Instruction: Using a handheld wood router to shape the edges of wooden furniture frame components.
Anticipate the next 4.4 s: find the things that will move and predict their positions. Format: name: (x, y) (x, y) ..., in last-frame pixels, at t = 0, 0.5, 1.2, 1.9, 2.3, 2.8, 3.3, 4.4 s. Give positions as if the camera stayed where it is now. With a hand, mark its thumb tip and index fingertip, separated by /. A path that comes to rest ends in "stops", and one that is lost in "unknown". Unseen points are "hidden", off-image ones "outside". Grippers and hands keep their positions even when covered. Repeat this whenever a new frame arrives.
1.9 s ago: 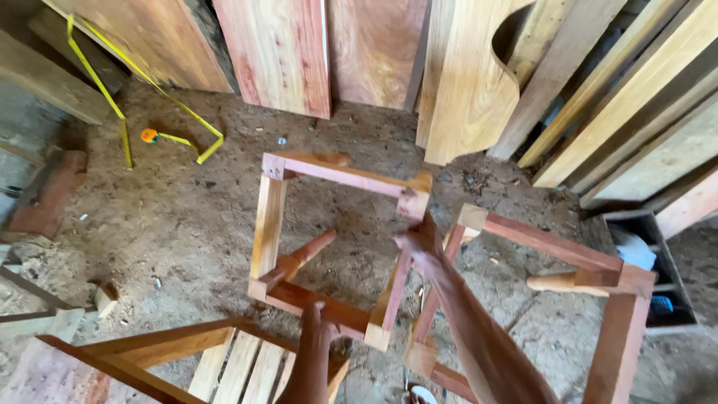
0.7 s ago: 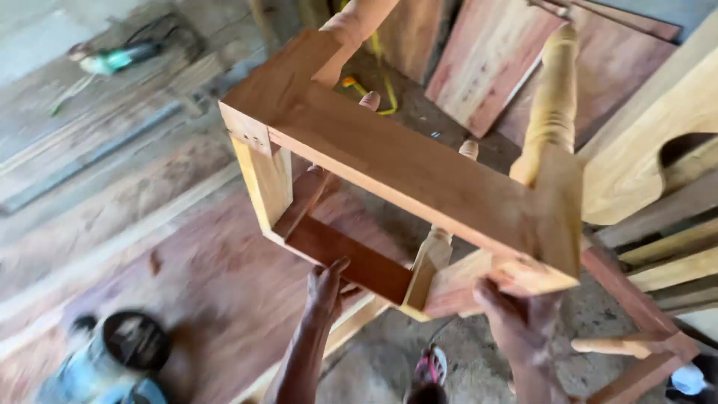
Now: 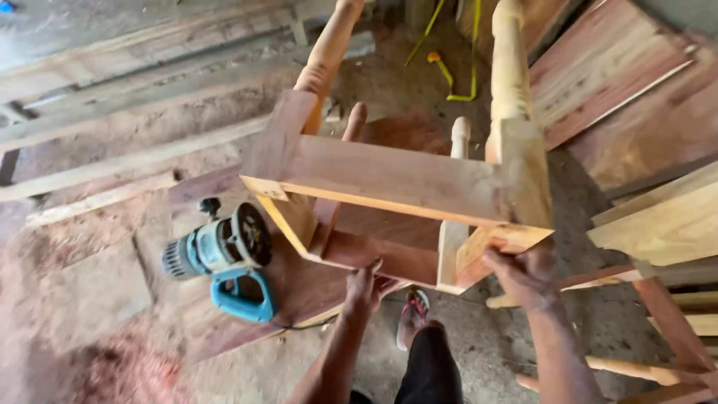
wooden table frame with turned legs: (398, 185) (428, 207) (475, 213) (475, 207) (467, 198) (474, 210) (454, 207) (458, 229)
blue handheld wood router: (219, 252) (219, 252) (219, 252) (219, 252) (219, 252) (219, 252) (219, 252) (267, 263)
left hand: (377, 262)/(380, 258) (399, 298)/(400, 298) (383, 261)/(375, 270) (376, 254)/(369, 255) (369, 248)/(364, 245) (321, 335)/(290, 331) (327, 310)/(313, 315) (290, 301)/(296, 295)
right hand: (489, 249)/(498, 232) (529, 261)/(540, 233) (571, 256)/(590, 219) (562, 236)/(576, 202) (552, 222)/(558, 225) (557, 220)/(562, 215) (545, 225)/(552, 229) (532, 342)/(552, 313)

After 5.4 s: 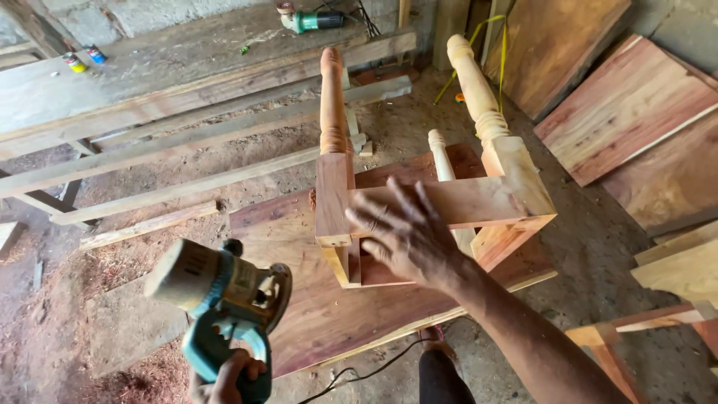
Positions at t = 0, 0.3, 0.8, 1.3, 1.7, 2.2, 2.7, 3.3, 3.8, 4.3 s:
blue handheld wood router: (221, 297) (250, 259) (332, 150) (342, 132) (336, 134) (333, 135) (330, 129) (327, 138) (333, 134) (332, 132)
right hand: (358, 261)/(348, 218) (420, 243)/(414, 228) (299, 141)/outside (309, 123)/(346, 12) (299, 119)/(342, 11) (295, 125)/(337, 19) (287, 118)/(337, 20) (299, 120)/(338, 7) (301, 124)/(339, 15) (296, 127)/(336, 18)

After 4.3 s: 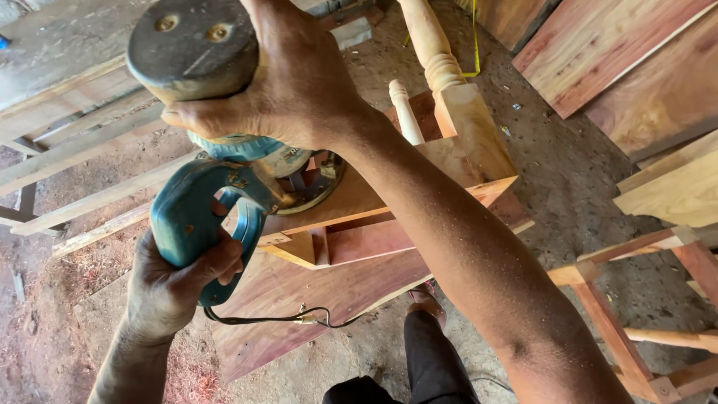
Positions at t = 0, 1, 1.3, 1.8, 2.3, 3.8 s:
wooden table frame with turned legs: (368, 196) (368, 196) (368, 196) (398, 184) (399, 161) (341, 208)
blue handheld wood router: (236, 132) (219, 144) (237, 143) (233, 144) (222, 164) (237, 142)
left hand: (229, 249)/(228, 211) (221, 266)/(211, 220) (220, 266)/(215, 229) (218, 267)/(215, 229) (202, 251)/(200, 209) (186, 256)/(188, 209)
right hand: (189, 133)/outside (193, 145)/(206, 9) (335, 124)/(348, 18) (456, 191)/(484, 166) (462, 176)/(486, 153) (299, 47)/(306, 62)

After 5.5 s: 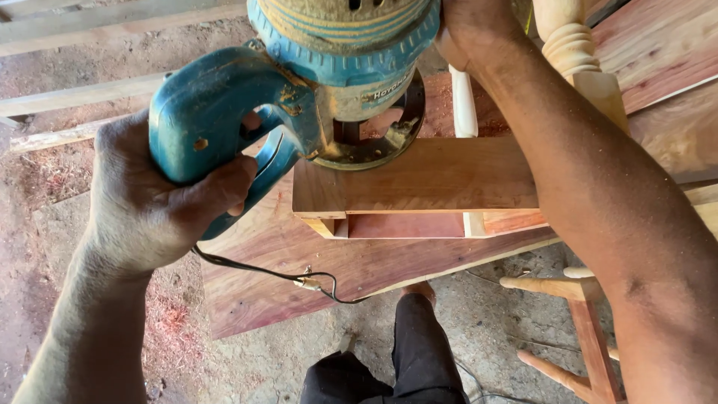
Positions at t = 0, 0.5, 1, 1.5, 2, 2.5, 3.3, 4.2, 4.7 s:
blue handheld wood router: (325, 62) (326, 46) (339, 57) (351, 52) (358, 48) (347, 53) (332, 81) (341, 103) (356, 101)
left hand: (244, 169)/(246, 127) (237, 156)/(240, 120) (251, 161)/(261, 128) (257, 164)/(267, 127) (265, 161)/(272, 127) (259, 165)/(268, 133) (246, 195)/(257, 162) (252, 212)/(265, 180) (273, 210)/(284, 165)

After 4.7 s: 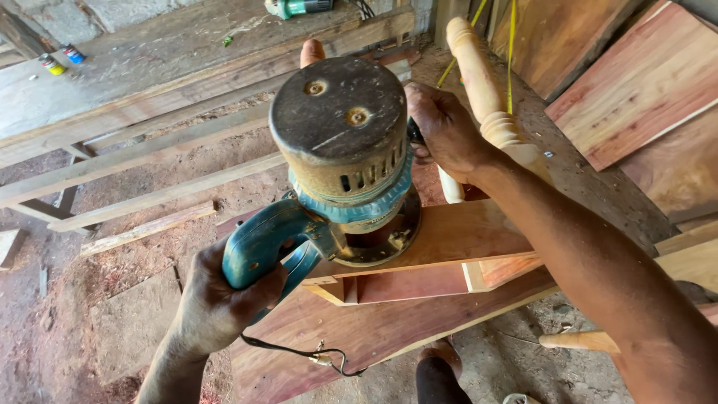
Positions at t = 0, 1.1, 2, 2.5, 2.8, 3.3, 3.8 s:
blue handheld wood router: (337, 189) (348, 186) (384, 177) (406, 172) (419, 173) (437, 168) (447, 163)
left hand: (281, 275)/(288, 240) (292, 275)/(297, 244) (326, 266)/(327, 234) (339, 263)/(343, 236) (351, 265)/(360, 231) (363, 252)/(367, 227) (370, 252)/(379, 215)
right hand: (412, 90)/(404, 117) (427, 90)/(412, 102) (476, 83)/(443, 89) (499, 77)/(464, 91) (510, 80)/(481, 92) (530, 79)/(512, 90) (542, 81)/(521, 81)

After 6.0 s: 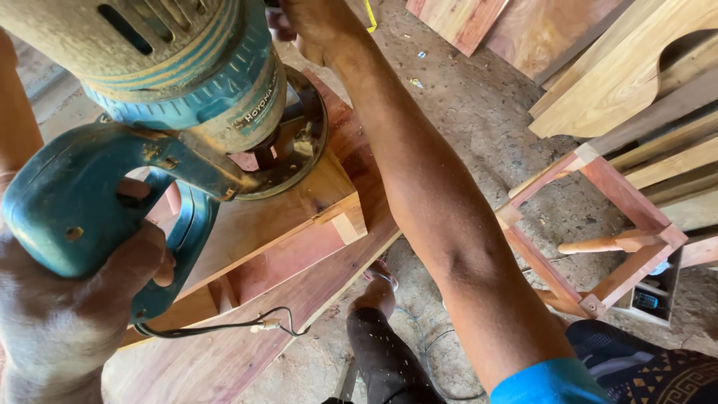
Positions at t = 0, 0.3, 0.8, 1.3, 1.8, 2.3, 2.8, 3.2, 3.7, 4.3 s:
blue handheld wood router: (179, 101) (197, 99) (175, 92) (179, 87) (172, 82) (167, 78) (162, 83) (159, 83) (164, 86) (173, 92)
left hand: (157, 237)/(107, 150) (167, 232)/(140, 174) (147, 223)/(134, 181) (116, 235)/(127, 180) (124, 224)/(124, 175) (123, 226)/(125, 177) (121, 224)/(126, 181) (124, 226)/(126, 179) (130, 225)/(128, 178) (140, 228)/(140, 185)
right hand: outside/(268, 1) outside outside outside outside outside outside outside outside outside

